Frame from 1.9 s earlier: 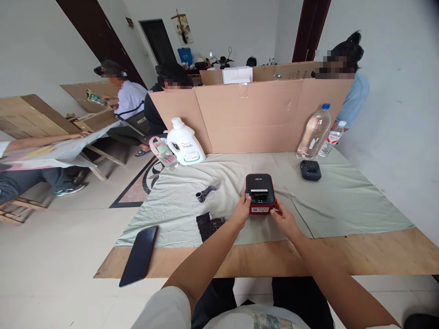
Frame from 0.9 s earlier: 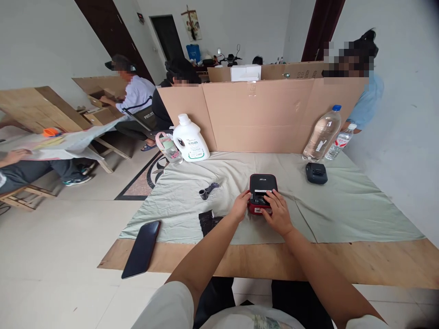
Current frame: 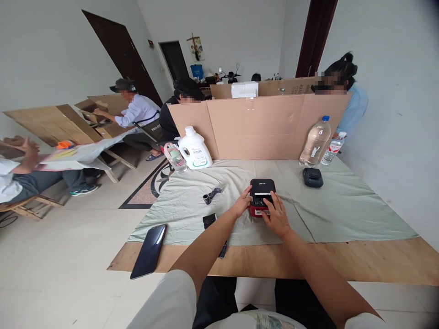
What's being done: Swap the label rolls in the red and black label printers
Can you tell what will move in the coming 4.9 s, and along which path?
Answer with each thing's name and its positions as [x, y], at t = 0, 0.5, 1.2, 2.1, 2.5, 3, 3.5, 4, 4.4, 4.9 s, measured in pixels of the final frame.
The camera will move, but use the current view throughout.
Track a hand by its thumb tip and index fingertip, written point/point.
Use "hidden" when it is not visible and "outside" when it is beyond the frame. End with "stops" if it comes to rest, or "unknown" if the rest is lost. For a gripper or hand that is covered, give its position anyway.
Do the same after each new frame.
black label roll with white core: hidden hidden hidden [251, 190] [196, 197] [195, 202] [194, 207] stops
black patterned label roll: [223, 247] [223, 247] [223, 247] [223, 247] [223, 247] [223, 247] [232, 223] [263, 201] [267, 194] [265, 195]
left hand: [254, 199]/[253, 186] [254, 199]/[253, 184] [267, 190]/[266, 189] [246, 189]/[248, 179] [195, 202]/[192, 196] [204, 209]/[206, 200] [231, 218]/[235, 209] [263, 196]/[266, 188] [264, 196]/[267, 191] [265, 195]/[268, 192]
right hand: [264, 211]/[263, 200] [264, 212]/[263, 200] [274, 205]/[273, 197] [273, 208]/[272, 199] [272, 209]/[272, 199] [272, 209]/[272, 198] [274, 210]/[277, 199] [262, 209]/[267, 202] [265, 206]/[263, 204] [265, 208]/[263, 205]

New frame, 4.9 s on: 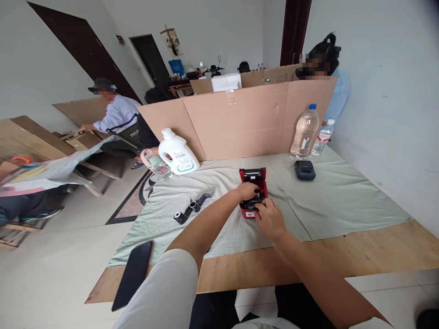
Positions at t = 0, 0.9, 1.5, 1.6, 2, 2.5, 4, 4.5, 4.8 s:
red and black label printer: [253, 192] [254, 194] [255, 196] [254, 196] [254, 196] [254, 197] [216, 172] [196, 174] [197, 175]
left hand: [256, 195]/[259, 191] [251, 174]/[255, 170] [245, 197]/[255, 194] [247, 198]/[255, 194] [252, 202]/[255, 195] [253, 203]/[255, 196] [209, 173]/[209, 167] [190, 174]/[191, 170] [190, 174]/[194, 175]
right hand: [257, 211]/[254, 207] [258, 210]/[253, 210] [259, 211]/[254, 205] [260, 210]/[257, 199] [262, 210]/[258, 196] [262, 210]/[260, 197] [222, 173]/[225, 171] [201, 172]/[203, 170] unknown

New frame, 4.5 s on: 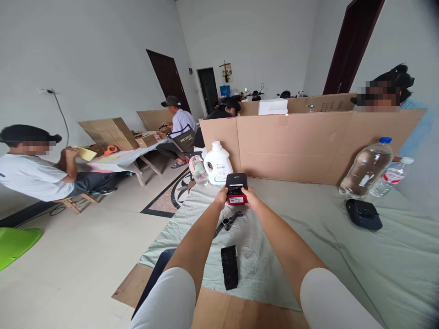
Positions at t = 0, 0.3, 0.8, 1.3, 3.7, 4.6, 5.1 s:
small black label printer: [364, 215] [364, 215] [364, 215] [361, 210] [295, 238] stops
left hand: [229, 187]/[230, 183] [230, 188]/[231, 188] [251, 214]/[248, 208] [301, 303]/[306, 283] [286, 232]/[284, 234] [295, 233]/[293, 217] [287, 234]/[287, 227]

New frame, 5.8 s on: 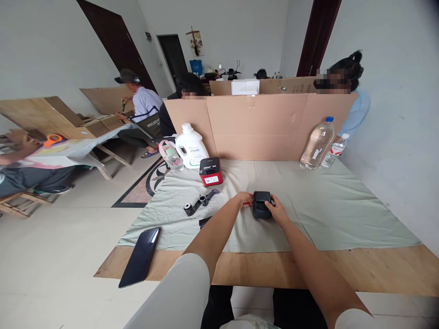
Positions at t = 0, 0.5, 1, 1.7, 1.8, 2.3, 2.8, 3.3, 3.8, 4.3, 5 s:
black label roll with white core: [190, 208] [190, 208] [190, 208] [190, 208] [190, 208] [190, 208] [190, 208] [189, 209] [228, 211] [255, 217] [258, 219]
thin label roll with black strip: hidden [261, 198] [259, 197] [261, 195] [257, 197] [229, 233] [195, 238] stops
left hand: [253, 203]/[255, 198] [254, 202]/[254, 195] [252, 205]/[253, 199] [250, 213]/[249, 206] [247, 211]/[244, 204] [226, 229]/[226, 224] [193, 233]/[193, 229] [190, 215]/[191, 204] [226, 207]/[226, 211] [253, 220]/[255, 207] [256, 224]/[261, 212]
right hand: [266, 201]/[269, 194] [268, 188]/[270, 190] [261, 199]/[261, 199] [261, 194]/[261, 191] [259, 195]/[258, 194] [236, 220]/[234, 226] [240, 232]/[240, 232] [241, 233]/[241, 232] [238, 229]/[238, 210] [257, 218]/[255, 216] [261, 223]/[262, 215]

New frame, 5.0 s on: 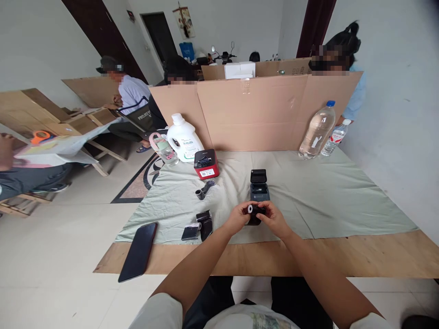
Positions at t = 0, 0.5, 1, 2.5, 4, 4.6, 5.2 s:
small black label printer: [259, 187] [259, 187] [259, 187] [259, 189] [261, 196] stops
black label roll with white core: [254, 211] [260, 189] [259, 187] hidden hidden hidden hidden
left hand: [253, 216]/[257, 204] [260, 192]/[259, 187] [259, 190]/[259, 185] [260, 189]/[258, 187] [256, 194]/[264, 191] [254, 197]/[263, 192] [238, 205]/[246, 196]
right hand: [258, 214]/[259, 207] [264, 195]/[262, 186] [262, 192]/[263, 181] [258, 197]/[260, 192] [270, 197]/[263, 191] [270, 199]/[263, 192] [266, 202]/[267, 187]

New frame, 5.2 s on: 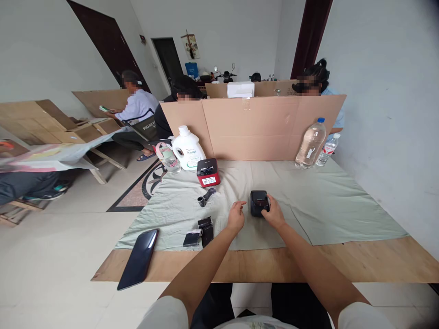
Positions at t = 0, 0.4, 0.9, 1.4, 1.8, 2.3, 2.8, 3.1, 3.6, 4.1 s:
red and black label printer: [208, 173] [208, 173] [208, 173] [208, 173] [208, 173] [208, 173] [220, 167] [245, 177] [260, 201] [259, 203]
small black label printer: [259, 203] [260, 201] [284, 184] [310, 178] stops
left hand: [239, 212]/[247, 202] [243, 215]/[249, 209] [242, 228]/[248, 222] [253, 269]/[266, 253] [231, 217]/[236, 211] [195, 170]/[198, 173] [212, 168]/[210, 165] [236, 178]/[233, 173] unknown
right hand: [266, 209]/[267, 194] [251, 212]/[260, 204] [282, 192]/[292, 182] [303, 183]/[317, 177] [296, 181]/[308, 173] [225, 182]/[229, 173] [224, 180]/[226, 170] [254, 193]/[254, 181] [274, 221]/[272, 208] [270, 199]/[275, 193]

